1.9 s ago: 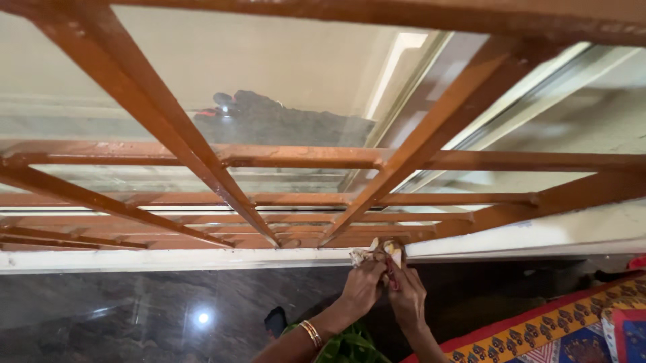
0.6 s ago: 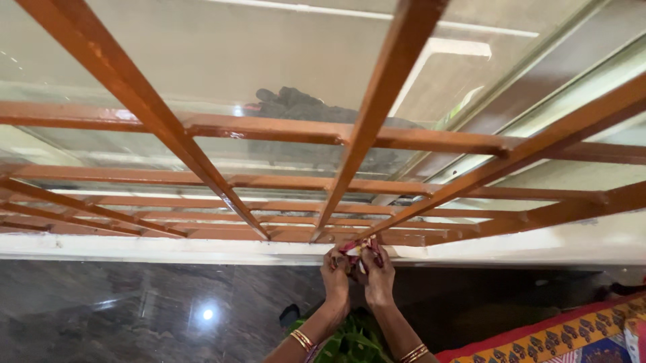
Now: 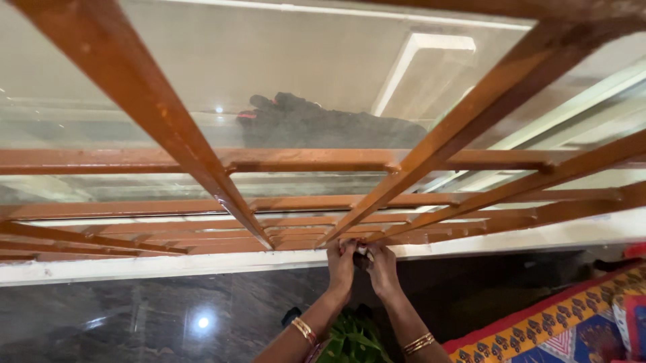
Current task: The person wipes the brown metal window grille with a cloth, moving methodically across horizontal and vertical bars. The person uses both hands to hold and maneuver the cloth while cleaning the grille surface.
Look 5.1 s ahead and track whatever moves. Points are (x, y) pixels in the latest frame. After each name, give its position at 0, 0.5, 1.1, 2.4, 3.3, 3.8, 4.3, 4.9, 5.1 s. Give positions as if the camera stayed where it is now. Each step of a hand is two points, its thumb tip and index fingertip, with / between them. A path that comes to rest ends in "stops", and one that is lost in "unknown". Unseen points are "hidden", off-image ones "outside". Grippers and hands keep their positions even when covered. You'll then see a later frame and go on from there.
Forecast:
pink and yellow cleaning cloth: (360, 253) (358, 249) (377, 252) (407, 234) (420, 230) (458, 218) (447, 217) (520, 193) (514, 189)
left hand: (354, 242)/(355, 238) (360, 250)/(359, 245) (378, 248)/(372, 244) (416, 234)/(403, 229) (421, 235)/(417, 210) (457, 219)/(455, 192) (445, 222)/(446, 194) (501, 200)/(532, 159) (495, 198)/(519, 158)
right hand: (371, 245)/(364, 243) (368, 244)/(366, 241) (389, 256)/(386, 251) (412, 234)/(409, 226) (422, 228)/(427, 219) (461, 221)/(470, 195) (450, 221)/(458, 194) (515, 194)/(548, 160) (517, 192)/(546, 163)

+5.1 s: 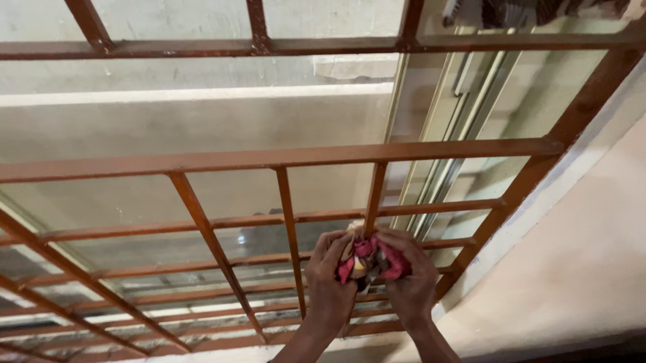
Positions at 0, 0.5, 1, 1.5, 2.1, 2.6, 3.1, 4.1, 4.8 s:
pink and yellow cleaning cloth: (367, 258) (367, 270) (377, 226) (390, 249) (382, 242) (333, 244) (333, 237) (325, 239) (372, 249)
left hand: (357, 267)/(353, 234) (362, 269)/(361, 240) (372, 224)/(362, 187) (382, 248)/(374, 218) (372, 267)/(366, 242) (346, 275)/(343, 248) (354, 254)/(374, 242) (340, 280)/(345, 257) (380, 288)/(384, 269)
right hand: (382, 261)/(381, 234) (363, 261)/(375, 244) (382, 224)/(387, 202) (400, 262)/(397, 225) (368, 240)/(381, 223) (311, 244)/(311, 223) (325, 237)/(311, 199) (335, 247)/(325, 222) (376, 262)/(373, 237)

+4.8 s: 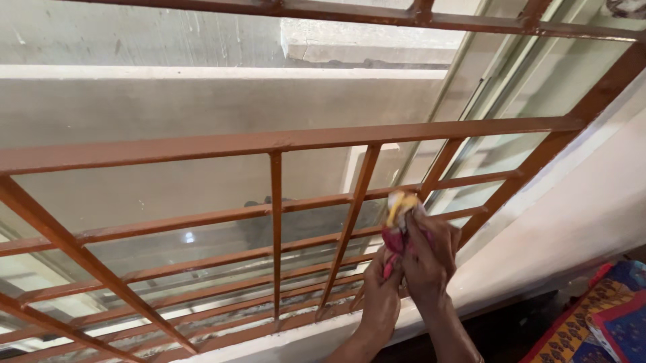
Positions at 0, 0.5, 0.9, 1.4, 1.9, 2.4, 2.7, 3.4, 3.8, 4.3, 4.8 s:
pink and yellow cleaning cloth: (397, 227) (365, 244) (352, 250) (345, 283) (338, 284) (348, 297) (325, 305) (343, 305) (322, 332) (317, 325) (333, 329)
left hand: (402, 262)/(403, 244) (381, 273)/(376, 254) (367, 273)/(368, 258) (352, 300)/(357, 291) (348, 301)/(352, 289) (362, 314)/(367, 313) (335, 320)/(337, 310) (354, 325)/(358, 318) (327, 343)/(330, 335) (320, 341)/(324, 332) (340, 348)/(344, 339)
right hand: (408, 238)/(410, 216) (367, 243)/(367, 225) (360, 253)/(358, 234) (351, 291)/(354, 261) (348, 292)/(347, 265) (359, 299)/(354, 282) (330, 306)/(327, 289) (351, 307)/(345, 295) (325, 320)/(317, 315) (325, 321)/(319, 304) (345, 330)/(339, 312)

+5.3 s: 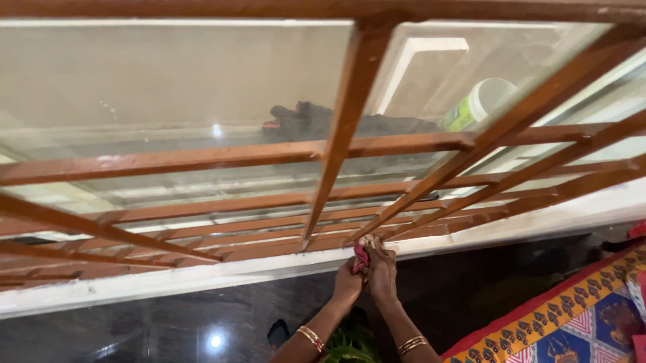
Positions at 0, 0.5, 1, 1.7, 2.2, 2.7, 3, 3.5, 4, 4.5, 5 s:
pink and yellow cleaning cloth: (363, 253) (345, 254) (351, 248) (348, 253) (371, 239) (369, 238) (378, 238) (383, 238) (392, 231) (395, 221) (444, 200)
left hand: (365, 267)/(367, 264) (334, 248)/(332, 240) (347, 249)/(347, 238) (344, 251)/(343, 240) (365, 243)/(365, 229) (366, 234)/(369, 225) (371, 237)/(372, 222) (385, 240)/(380, 231) (385, 229)/(381, 214) (391, 228)/(389, 218) (438, 207)/(425, 195)
right hand: (369, 257)/(368, 241) (359, 242)/(358, 232) (360, 246)/(356, 240) (354, 250)/(355, 241) (380, 241)/(378, 232) (378, 236)/(376, 232) (389, 230)/(381, 228) (395, 232)/(392, 227) (393, 236)/(395, 217) (409, 219)/(403, 217) (448, 207)/(458, 192)

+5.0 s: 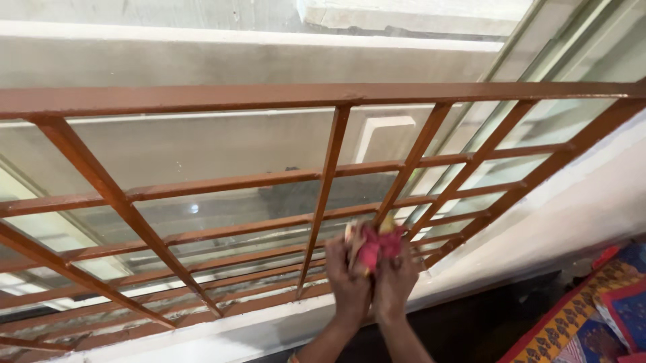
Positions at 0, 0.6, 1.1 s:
pink and yellow cleaning cloth: (374, 244) (397, 239) (430, 190)
left hand: (368, 251)/(355, 243) (388, 247)/(382, 224) (428, 209)/(417, 181)
right hand: (382, 250)/(388, 234) (397, 238)/(403, 221) (436, 189)/(448, 180)

